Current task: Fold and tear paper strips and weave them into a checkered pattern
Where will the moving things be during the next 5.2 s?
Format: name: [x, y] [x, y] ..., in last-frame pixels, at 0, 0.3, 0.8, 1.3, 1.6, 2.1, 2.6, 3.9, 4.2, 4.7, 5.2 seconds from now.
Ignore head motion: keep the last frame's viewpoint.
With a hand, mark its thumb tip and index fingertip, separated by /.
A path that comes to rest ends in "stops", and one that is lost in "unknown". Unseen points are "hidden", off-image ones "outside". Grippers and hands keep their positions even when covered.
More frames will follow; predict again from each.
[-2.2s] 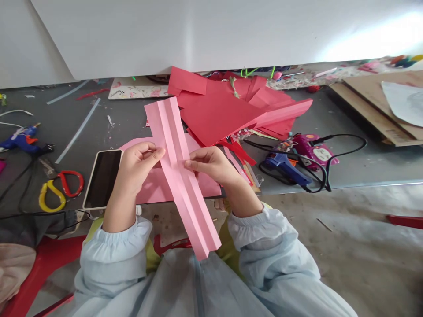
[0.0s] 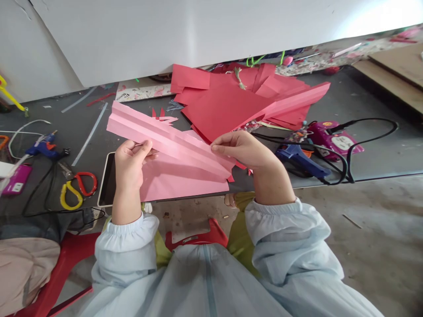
pleated pink paper strip: [169, 143] [169, 146] [169, 146] [169, 146] [169, 146] [187, 166] [200, 184] [204, 202] [204, 191] [204, 186] [199, 184]
left hand: [155, 139]/[145, 148] [154, 141]/[147, 145] [154, 141]/[146, 144] [154, 140]/[146, 144] [155, 140]/[146, 144] [182, 161]/[174, 161] [197, 186]/[183, 180] [192, 149]/[190, 154] [193, 148]/[189, 152] [192, 145]/[187, 150] [188, 144]/[182, 145]
right hand: [210, 151]/[211, 153] [207, 162]/[209, 161] [207, 163]/[208, 164] [205, 164]/[206, 166] [205, 165]/[207, 166] [198, 166]/[200, 164] [204, 145]/[205, 144] [192, 150]/[193, 150] [190, 153]/[193, 150] [190, 154]/[194, 149] [189, 157]/[193, 153]

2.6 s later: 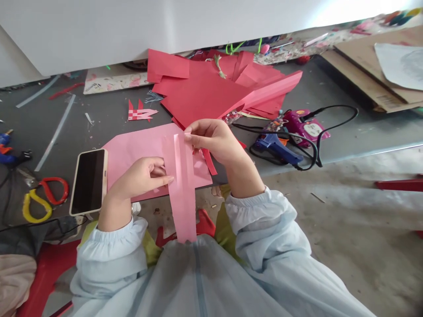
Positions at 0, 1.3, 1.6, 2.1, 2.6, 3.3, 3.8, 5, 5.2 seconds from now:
pleated pink paper strip: [181, 183] [185, 202] [185, 190] [184, 186] [180, 183] [180, 179] [176, 177] stops
left hand: [178, 185]/[164, 180] [169, 146]/[169, 152] [170, 145]/[167, 149] [168, 142]/[165, 147] [165, 142]/[159, 143] [166, 142]/[160, 153] [167, 145]/[164, 148] [161, 142]/[156, 147] [159, 141]/[153, 147]
right hand: [181, 141]/[184, 139] [167, 148]/[170, 148] [166, 152]/[172, 147] [166, 152]/[172, 147] [165, 156]/[171, 151] [166, 148]/[171, 145] [164, 152]/[170, 149] [165, 152]/[171, 150] [166, 155]/[170, 150]

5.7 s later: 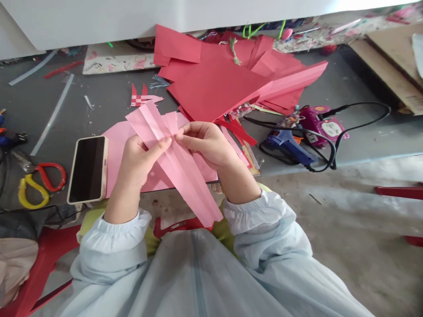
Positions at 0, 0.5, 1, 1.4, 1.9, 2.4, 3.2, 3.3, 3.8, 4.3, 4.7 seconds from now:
pleated pink paper strip: [177, 162] [177, 164] [174, 162] [172, 158] [171, 156] [168, 153] [166, 151] [165, 150] [160, 145] [153, 139] [155, 140]
left hand: [173, 138]/[170, 139] [171, 135]/[168, 135] [169, 133]/[166, 138] [166, 131]/[162, 137] [175, 138]/[170, 141] stops

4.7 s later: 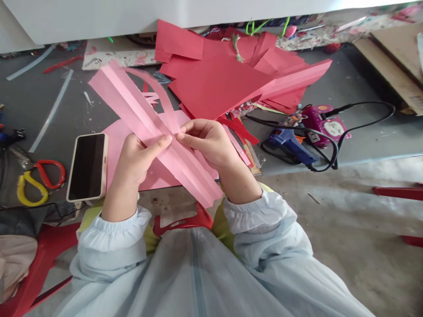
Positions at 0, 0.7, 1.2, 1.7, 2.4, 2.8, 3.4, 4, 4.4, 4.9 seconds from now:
pleated pink paper strip: [156, 137] [154, 133] [153, 130] [147, 123] [139, 114] [143, 117] [162, 129] [155, 126] [152, 112] [132, 96]
left hand: [174, 136]/[170, 138] [178, 139]/[170, 141] [174, 135]/[168, 140] [174, 140]/[169, 143] [171, 137]/[168, 135] [172, 135]/[168, 138] [183, 158]/[174, 160] [178, 151]/[173, 147] [179, 149]/[173, 146] [178, 141]/[172, 142]
right hand: [173, 139]/[178, 138] [171, 143]/[178, 141] [172, 137]/[180, 139] [171, 143]/[178, 141] [171, 144]/[177, 141] [174, 140]/[179, 137] [179, 122]/[191, 135] [189, 113]/[186, 154] [172, 150]/[182, 149] [172, 138]/[179, 140]

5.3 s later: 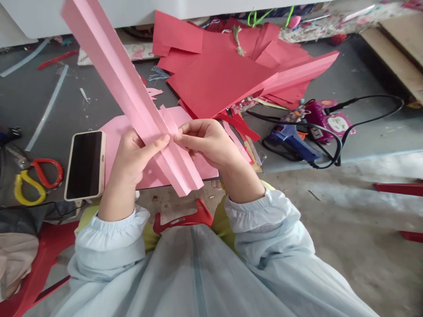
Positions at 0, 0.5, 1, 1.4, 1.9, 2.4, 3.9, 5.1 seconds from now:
pleated pink paper strip: [132, 97] [125, 97] [132, 103] [131, 88] [119, 86] [122, 87] [107, 81] [101, 80]
right hand: [167, 140]/[176, 142] [169, 135]/[177, 138] [167, 139]/[177, 139] [167, 134]/[177, 137] [168, 129]/[176, 134] [166, 137]/[175, 139] [167, 133]/[176, 137] [166, 144]/[177, 143]

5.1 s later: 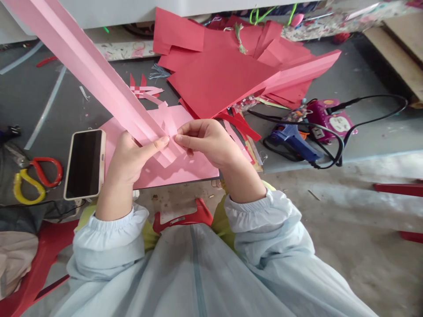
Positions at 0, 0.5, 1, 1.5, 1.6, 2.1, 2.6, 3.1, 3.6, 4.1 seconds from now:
pleated pink paper strip: [100, 77] [101, 73] [95, 76] [97, 75] [98, 72] [104, 73] [95, 74] [91, 74] [89, 74] [87, 74]
left hand: [173, 139]/[166, 137] [178, 142]/[170, 138] [178, 143]/[171, 137] [177, 145]/[170, 141] [178, 146]/[170, 142] [181, 146]/[172, 144] [180, 141]/[173, 142] [179, 145]/[172, 144] [177, 140]/[173, 143] [175, 143]/[169, 144]
right hand: [167, 143]/[177, 142] [167, 138]/[178, 138] [167, 143]/[176, 142] [176, 119]/[183, 140] [177, 117]/[185, 139] [168, 145]/[178, 146] [165, 140]/[175, 143] [168, 142]/[176, 142] [167, 136]/[173, 142] [168, 139]/[176, 141]

